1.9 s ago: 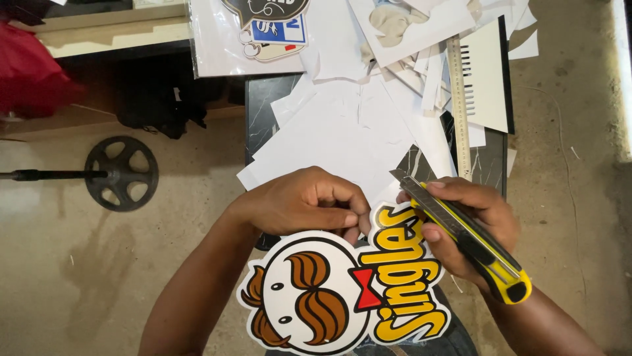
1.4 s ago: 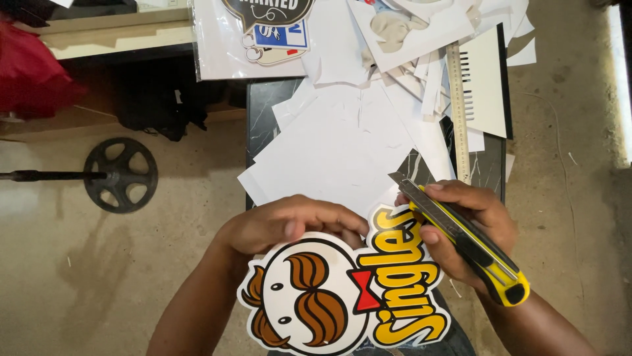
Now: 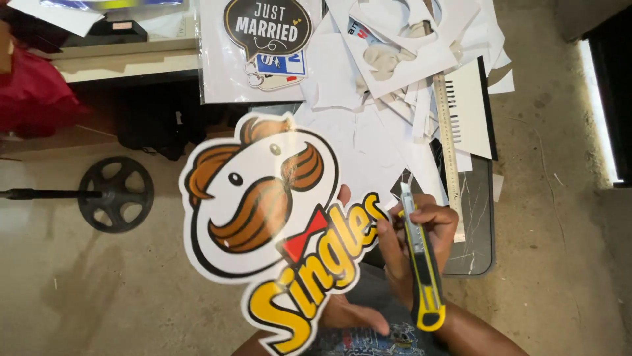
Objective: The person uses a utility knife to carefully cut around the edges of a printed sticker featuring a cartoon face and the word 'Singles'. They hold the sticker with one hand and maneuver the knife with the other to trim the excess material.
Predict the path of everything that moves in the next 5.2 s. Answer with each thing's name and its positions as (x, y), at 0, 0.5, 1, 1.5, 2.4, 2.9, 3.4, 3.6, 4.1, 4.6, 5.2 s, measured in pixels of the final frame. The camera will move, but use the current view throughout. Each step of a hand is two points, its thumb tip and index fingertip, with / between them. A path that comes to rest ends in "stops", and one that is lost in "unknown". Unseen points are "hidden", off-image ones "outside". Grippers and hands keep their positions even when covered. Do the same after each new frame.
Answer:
Singles cartoon face sticker: (286, 222) (290, 188) (291, 200) (289, 200) (297, 183) stops
yellow and black utility knife: (421, 257) (440, 260) (429, 261) (406, 261) (400, 258) stops
left hand: (338, 255)/(357, 213) (311, 255)/(311, 222) (314, 274)/(316, 248) (336, 284)/(335, 241) (323, 267)/(318, 217) (323, 266)/(316, 214) (323, 270)/(318, 224) (324, 270)/(320, 225) (326, 267)/(322, 225) stops
right hand: (384, 223)/(416, 212) (419, 253)/(437, 231) (406, 258)/(415, 205) (380, 256)/(379, 239) (407, 257)/(388, 248) (405, 260)/(385, 249) stops

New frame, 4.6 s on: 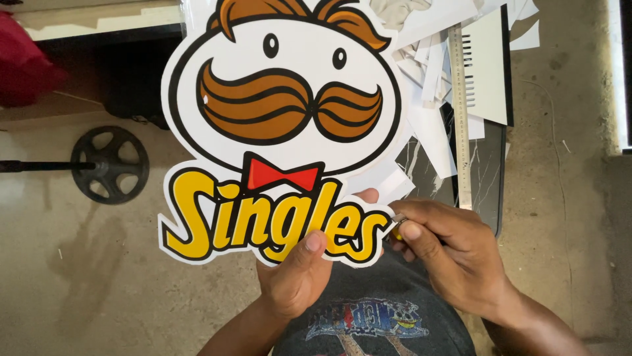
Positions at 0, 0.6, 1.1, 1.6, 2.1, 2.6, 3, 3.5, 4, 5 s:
Singles cartoon face sticker: (285, 142) (283, 143) (283, 143) (284, 141) (289, 138) (270, 135) (270, 218) (391, 222) (368, 215) (376, 210)
yellow and black utility knife: (397, 228) (395, 229) (392, 230) (390, 230) (393, 234) (421, 229) (449, 183) (442, 62) (404, 177) (419, 204)
left hand: (317, 238)/(309, 187) (316, 237)/(310, 191) (317, 238)/(313, 206) (318, 236)/(315, 205) (321, 234)/(314, 191) (320, 224)/(311, 166) (350, 246)/(371, 181) (345, 222)/(374, 164) (342, 226)/(353, 152) (359, 237)/(359, 155)
right hand: (406, 227)/(388, 214) (402, 228)/(385, 218) (400, 231)/(382, 215) (394, 235)/(379, 227) (391, 239)/(377, 230) (408, 223)/(396, 199) (428, 154)/(423, 148) (399, 119)/(395, 88) (399, 176)/(401, 127) (419, 175)/(404, 138)

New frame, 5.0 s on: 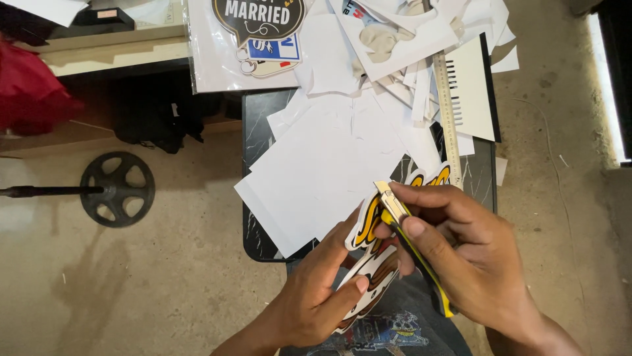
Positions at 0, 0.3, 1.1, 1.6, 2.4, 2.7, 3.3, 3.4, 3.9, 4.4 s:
yellow and black utility knife: (413, 247) (412, 247) (412, 244) (451, 246) (421, 244) (422, 247) (424, 247) (423, 247) stops
left hand: (365, 277)/(361, 206) (365, 276)/(362, 203) (362, 270)/(360, 203) (344, 260)/(350, 200) (352, 266)/(360, 203) stops
right hand: (411, 223)/(397, 192) (409, 224)/(395, 192) (404, 222)/(390, 186) (467, 217)/(445, 165) (387, 231)/(425, 210) (388, 232)/(422, 208) (386, 231)/(422, 208) (387, 231)/(421, 208) (388, 231)/(418, 208) (385, 231)/(415, 209)

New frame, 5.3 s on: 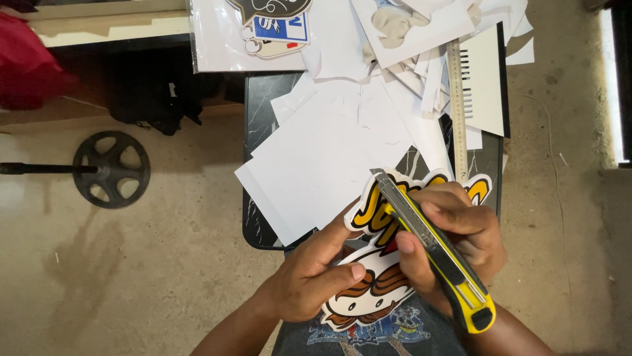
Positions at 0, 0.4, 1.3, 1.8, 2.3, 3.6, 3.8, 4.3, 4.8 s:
yellow and black utility knife: (436, 251) (435, 250) (437, 251) (439, 252) (439, 255) (434, 257) (435, 255) (473, 215) (486, 171)
left hand: (361, 264)/(374, 205) (359, 262)/(374, 203) (358, 260)/(375, 202) (358, 262)/(375, 201) (355, 265)/(370, 200) (355, 261)/(370, 200) (355, 260)/(371, 201) (358, 251)/(367, 188) (343, 249)/(355, 191)
right hand: (402, 232)/(435, 210) (400, 232)/(432, 212) (397, 234)/(431, 211) (398, 234)/(430, 210) (396, 237)/(426, 211) (391, 237)/(418, 221) (391, 237)/(417, 219) (428, 212)/(445, 185) (448, 161)/(453, 138)

